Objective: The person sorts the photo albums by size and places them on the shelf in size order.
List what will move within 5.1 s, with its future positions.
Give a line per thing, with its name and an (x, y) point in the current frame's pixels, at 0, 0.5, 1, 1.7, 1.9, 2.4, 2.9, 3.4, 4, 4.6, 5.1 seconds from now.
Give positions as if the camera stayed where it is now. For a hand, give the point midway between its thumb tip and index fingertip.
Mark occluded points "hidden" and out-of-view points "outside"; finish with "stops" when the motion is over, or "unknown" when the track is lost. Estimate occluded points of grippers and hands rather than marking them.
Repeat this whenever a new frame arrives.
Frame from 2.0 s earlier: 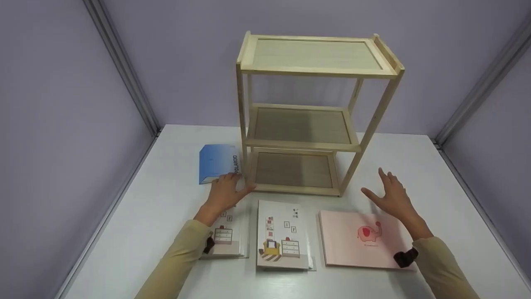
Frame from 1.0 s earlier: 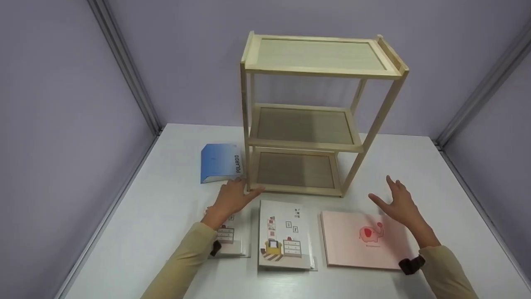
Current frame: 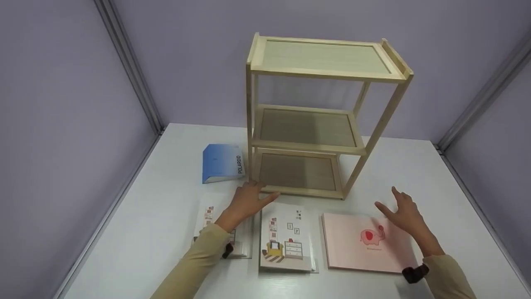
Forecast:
left hand: (273, 187) (277, 189) (282, 191) (287, 194) (288, 194) (292, 197) (296, 199) (299, 201) (305, 205) (309, 209) (312, 214)
right hand: (384, 195) (384, 196) (386, 201) (387, 205) (388, 206) (389, 209) (389, 212) stops

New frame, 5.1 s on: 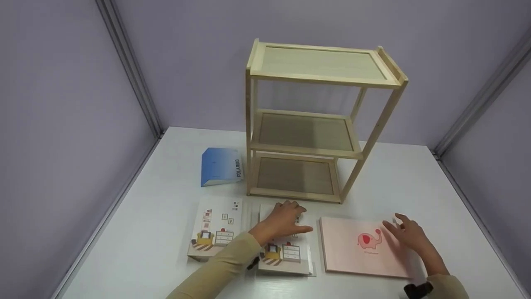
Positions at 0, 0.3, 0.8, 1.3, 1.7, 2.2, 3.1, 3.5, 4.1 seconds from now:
left hand: (309, 217) (312, 220) (317, 224) (319, 226) (321, 232) (324, 239) (325, 246) (326, 243) (327, 241)
right hand: (389, 217) (390, 217) (391, 218) (392, 217) (392, 218) (393, 218) (391, 222) (393, 222) (393, 231)

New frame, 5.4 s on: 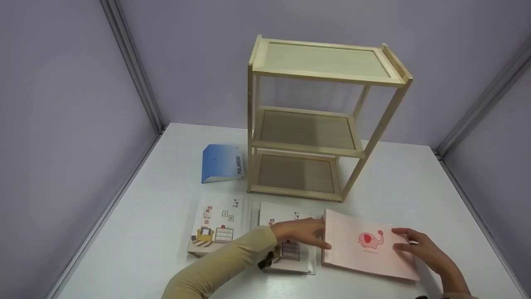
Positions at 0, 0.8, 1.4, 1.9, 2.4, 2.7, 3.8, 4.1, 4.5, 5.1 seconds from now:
pink photo album with elephant: (368, 245) (366, 243) (363, 240) (362, 238) (362, 234) (362, 233) (362, 223) (360, 221) (359, 218) (359, 215)
left hand: (333, 236) (335, 234) (330, 236) (327, 234) (327, 230) (327, 225) (321, 214) (319, 211) stops
right hand: (392, 235) (391, 234) (389, 231) (387, 230) (385, 229) (385, 227) (386, 220) stops

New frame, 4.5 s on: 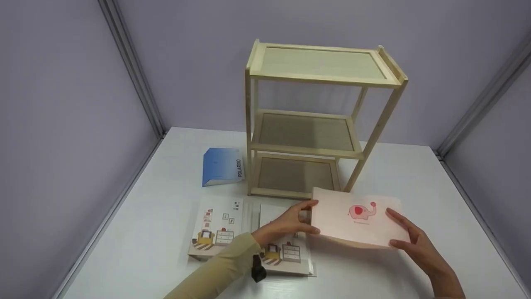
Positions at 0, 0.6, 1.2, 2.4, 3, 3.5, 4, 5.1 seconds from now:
pink photo album with elephant: (358, 219) (358, 216) (356, 210) (355, 207) (354, 205) (354, 204) (352, 201) (354, 195)
left hand: (318, 214) (316, 210) (314, 206) (314, 204) (312, 202) (311, 202) (311, 200) (310, 195)
right hand: (386, 221) (388, 222) (386, 220) (387, 217) (387, 216) (387, 216) (385, 214) (387, 209)

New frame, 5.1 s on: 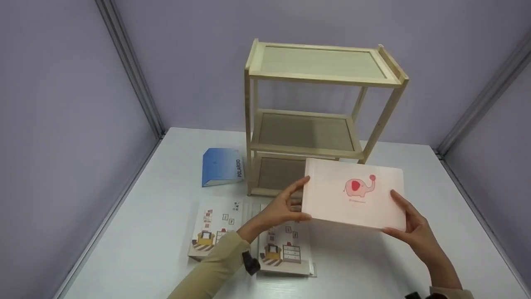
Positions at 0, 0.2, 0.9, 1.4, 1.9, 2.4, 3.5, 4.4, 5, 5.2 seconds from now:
pink photo album with elephant: (354, 194) (353, 193) (351, 188) (350, 185) (349, 183) (349, 180) (348, 177) (348, 173) (345, 169) (345, 169)
left hand: (310, 195) (309, 194) (305, 191) (305, 188) (303, 185) (302, 183) (300, 180) (299, 178) (296, 175) (296, 175)
right hand: (387, 209) (386, 207) (385, 202) (384, 200) (383, 198) (383, 196) (382, 194) (383, 190) (381, 186) (381, 186)

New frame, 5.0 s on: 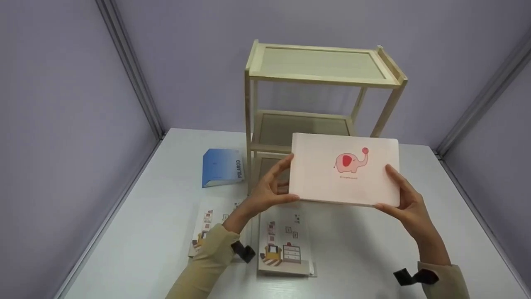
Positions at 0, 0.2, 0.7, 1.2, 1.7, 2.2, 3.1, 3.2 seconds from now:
pink photo album with elephant: (344, 169) (345, 169) (345, 168) (346, 165) (346, 163) (346, 163) (345, 156) (345, 156)
left hand: (296, 175) (296, 175) (295, 174) (295, 171) (293, 169) (293, 169) (291, 164) (290, 164)
right hand: (381, 186) (381, 186) (381, 185) (384, 183) (384, 181) (385, 181) (384, 176) (384, 175)

